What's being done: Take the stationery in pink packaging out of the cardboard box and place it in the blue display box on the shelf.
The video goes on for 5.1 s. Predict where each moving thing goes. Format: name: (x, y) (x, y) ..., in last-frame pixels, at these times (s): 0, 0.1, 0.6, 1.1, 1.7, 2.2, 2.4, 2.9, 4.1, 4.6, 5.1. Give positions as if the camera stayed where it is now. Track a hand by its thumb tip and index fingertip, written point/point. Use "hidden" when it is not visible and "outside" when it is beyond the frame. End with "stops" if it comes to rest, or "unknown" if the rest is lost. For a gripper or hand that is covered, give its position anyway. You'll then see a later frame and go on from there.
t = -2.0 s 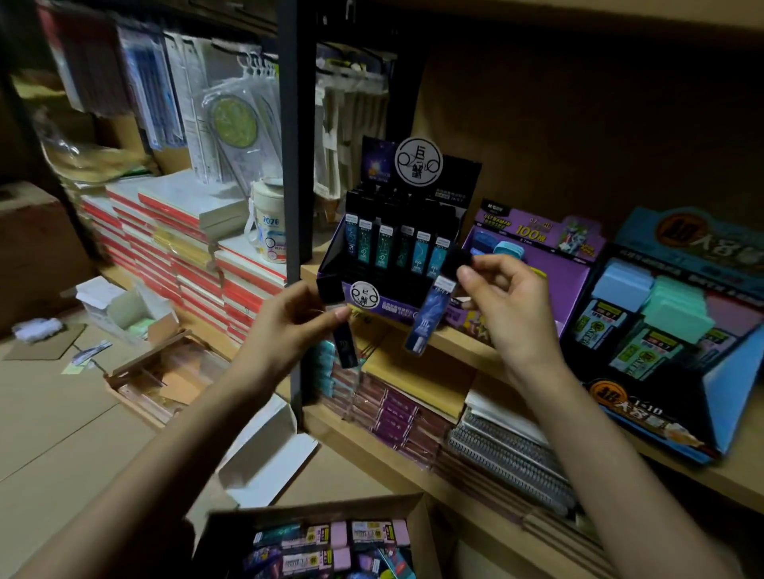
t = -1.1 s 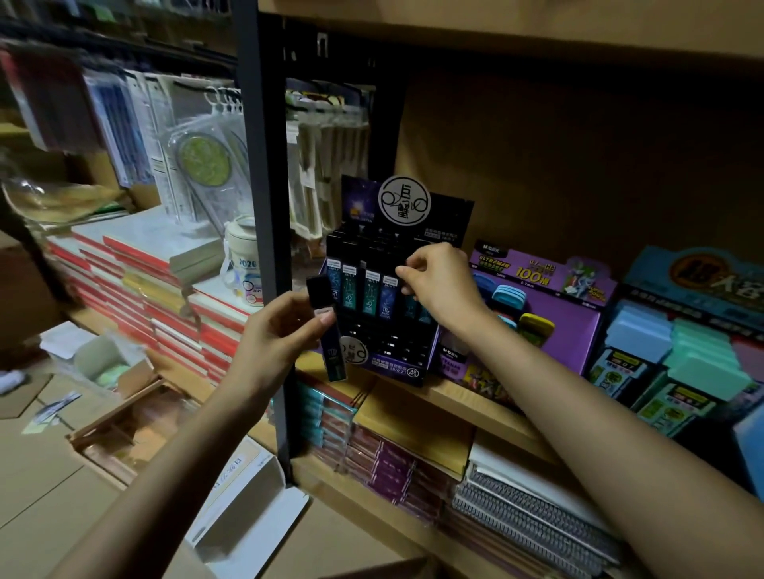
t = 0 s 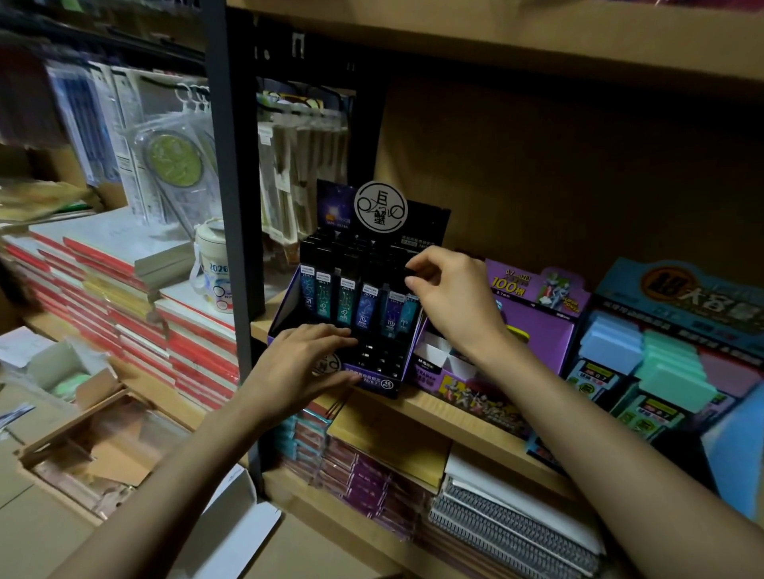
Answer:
purple cartoon lead case: hidden hidden hidden hidden outside outside outside outside outside outside (310, 558)
slim pink-purple lead case with black cap: hidden hidden hidden hidden hidden hidden hidden hidden outside outside (327, 482)
left hand: (361, 375)/(361, 335) (362, 373)/(361, 334) (316, 382)/(323, 347) outside outside outside outside outside outside outside (346, 572)/(351, 558)
right hand: (409, 274)/(405, 266) (410, 277)/(409, 269) (412, 285)/(412, 256) outside outside outside outside outside outside outside (343, 578)/(319, 559)

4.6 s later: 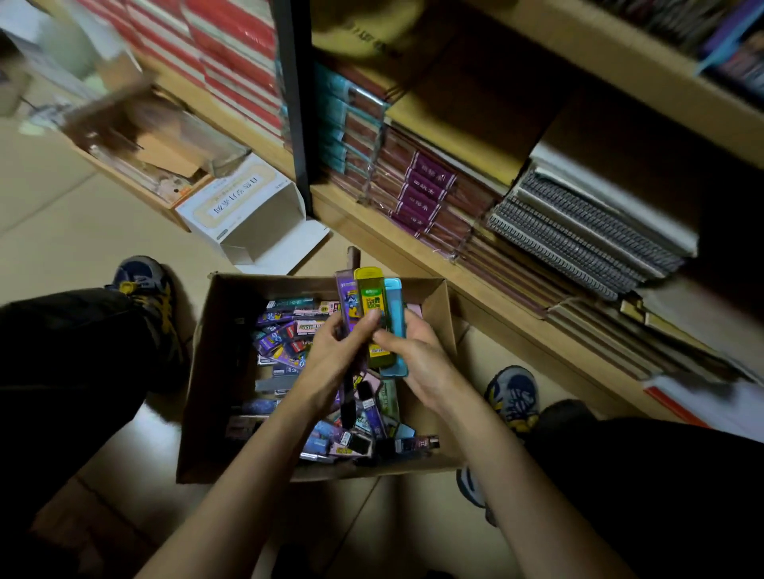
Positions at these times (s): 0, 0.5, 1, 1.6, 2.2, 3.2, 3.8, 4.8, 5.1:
teal cartoon lead case: (394, 326) (453, 191) (518, 41) outside outside stops
yellow cartoon lead case: (374, 316) (417, 157) outside outside outside outside outside outside outside
purple cartoon lead case: (351, 310) (378, 138) outside outside outside outside outside outside outside
slim pink-purple lead case with black cap: (353, 265) (410, 28) outside outside outside outside outside outside outside
slim indigo lead case with black cap: (347, 396) (356, 258) (346, 93) (369, 46) (392, 66) (410, 55) (419, 71) (349, 14) (299, 4)
left hand: (375, 313)/(383, 317) (426, 143)/(429, 149) outside outside outside outside outside outside outside
right hand: (370, 334)/(366, 307) (417, 168)/(391, 137) outside outside outside outside outside outside outside

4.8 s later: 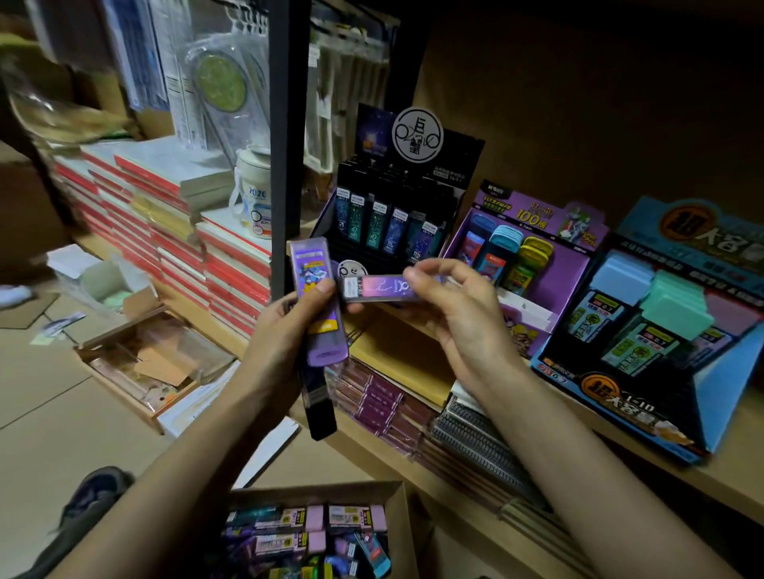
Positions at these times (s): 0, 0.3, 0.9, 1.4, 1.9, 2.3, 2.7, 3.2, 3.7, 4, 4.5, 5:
purple cartoon lead case: (318, 301) (298, 297) (312, 291) (301, 259) (336, 253) (297, 254) (286, 262) (307, 265) (328, 278) (322, 282) (325, 286) (365, 303)
slim pink-purple lead case with black cap: (372, 288) (329, 330) (372, 307) (440, 216) (366, 249) (325, 242) (315, 250) (336, 253) (421, 206) (433, 234) stops
slim indigo lead case with black cap: (315, 388) (289, 389) (277, 364) (284, 330) (305, 328) (283, 325) (274, 335) (291, 339) (305, 351) (301, 352) (306, 348) (328, 371)
left hand: (336, 285)/(352, 295) (316, 285)/(334, 293) (323, 277)/(337, 286) (312, 243)/(324, 257) (369, 265)/(371, 262) (329, 260)/(332, 264) (318, 268)/(321, 267) (336, 273)/(338, 273) (337, 261)/(352, 271) (331, 263)/(346, 273) (332, 264)/(344, 270) (370, 293)/(384, 300)
right hand: (404, 274)/(414, 266) (319, 346)/(319, 315) (371, 273)/(378, 252) (451, 191)/(457, 179) (384, 232)/(386, 229) (428, 212)/(431, 195) (419, 209)/(421, 194) (416, 201)/(412, 187) (439, 168)/(448, 152) (433, 207)/(441, 193) (439, 209)/(444, 199) (370, 266)/(368, 271)

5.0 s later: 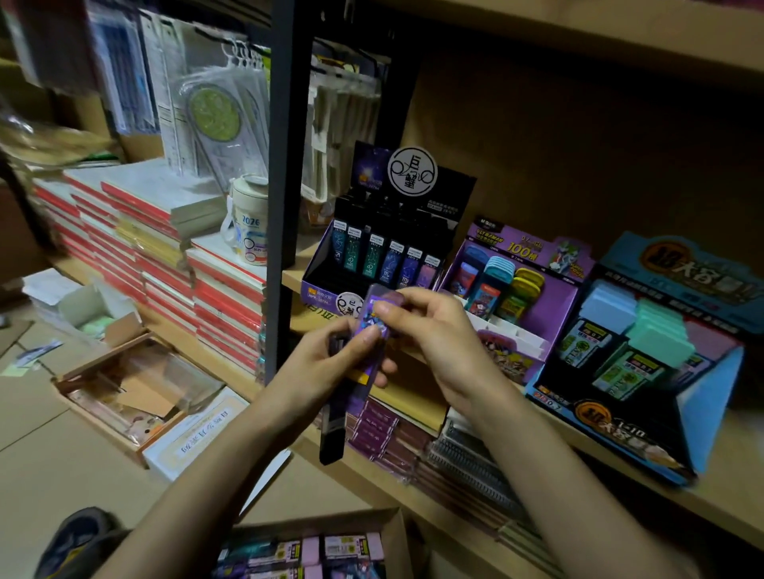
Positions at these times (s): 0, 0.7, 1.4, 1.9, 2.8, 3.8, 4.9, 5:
purple cartoon lead case: (369, 340) (417, 398) (564, 309) (545, 310) stops
slim indigo lead case with black cap: (335, 412) (345, 419) (363, 399) (367, 379) (368, 275) (343, 239) (335, 243) (335, 243)
left hand: (376, 334)/(388, 337) (405, 347)/(401, 363) (394, 338)/(396, 334) (386, 330)/(394, 321) (313, 271)/(312, 277) (328, 293)/(310, 262) outside outside
right hand: (374, 305)/(373, 310) (411, 373)/(403, 358) (575, 281)/(584, 270) (552, 291)/(563, 273) (410, 265)/(412, 256) (346, 203)/(346, 199) (354, 573)/(348, 571) outside

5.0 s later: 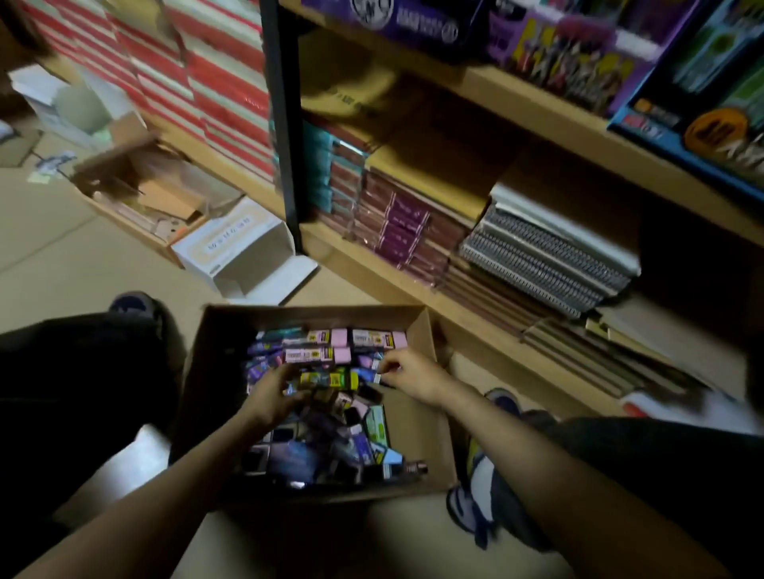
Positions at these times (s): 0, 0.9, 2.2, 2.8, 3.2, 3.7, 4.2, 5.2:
slim purple-teal lead case with black cap: hidden (361, 431) (389, 362) (472, 129) outside outside outside outside
wide lead case with light blue cap: hidden (347, 444) (373, 369) (317, 190) (258, 30) (213, 7) outside outside
wide lead case with pink cap: (316, 338) (316, 338) (351, 346) (272, 153) outside outside outside (448, 37)
left hand: (309, 396)/(303, 381) (317, 391)/(309, 355) (368, 354)/(366, 354) (304, 163)/(307, 155) outside outside outside (456, 29)/(476, 31)
right hand: (385, 376)/(382, 379) (356, 455)/(362, 446) (379, 373)/(371, 361) (454, 141)/(461, 129) outside outside outside outside

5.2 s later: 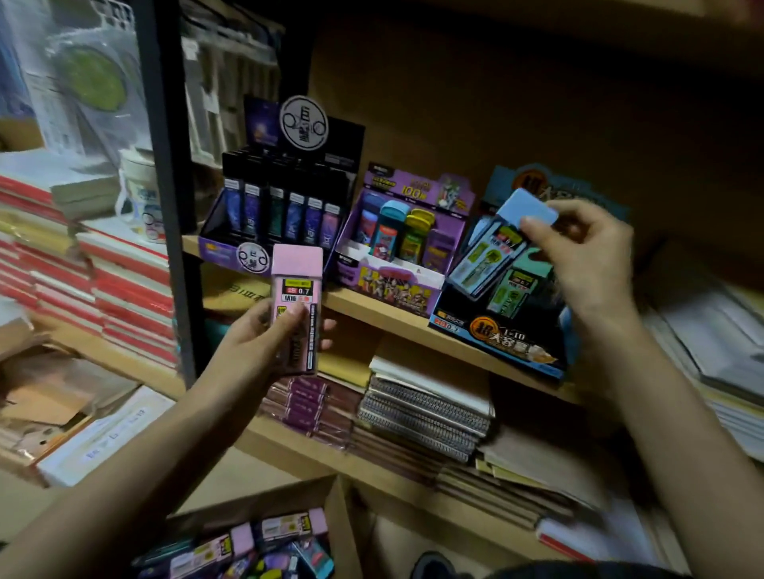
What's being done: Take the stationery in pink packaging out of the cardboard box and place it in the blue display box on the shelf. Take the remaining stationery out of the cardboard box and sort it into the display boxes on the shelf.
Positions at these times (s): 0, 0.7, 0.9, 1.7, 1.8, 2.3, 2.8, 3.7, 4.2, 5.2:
wide lead case with light blue cap: (501, 244) (481, 262) (479, 264) (482, 265) (482, 265) (482, 265) (482, 265) hidden hidden hidden
wide lead case with pink cap: (295, 309) (331, 324) (339, 327) (602, 262) (587, 269) (562, 281) (569, 278) hidden hidden hidden
left hand: (299, 306)/(316, 298) (332, 322)/(351, 313) (340, 326)/(360, 315) (503, 333)/(490, 300) (491, 344)/(481, 312) (498, 342)/(477, 321) (452, 359)/(443, 347) outside outside outside
right hand: (520, 217)/(531, 204) (490, 243)/(498, 225) (494, 246)/(500, 234) (626, 250)/(627, 238) (610, 259)/(610, 245) (579, 274)/(591, 252) (565, 282)/(558, 270) outside outside outside

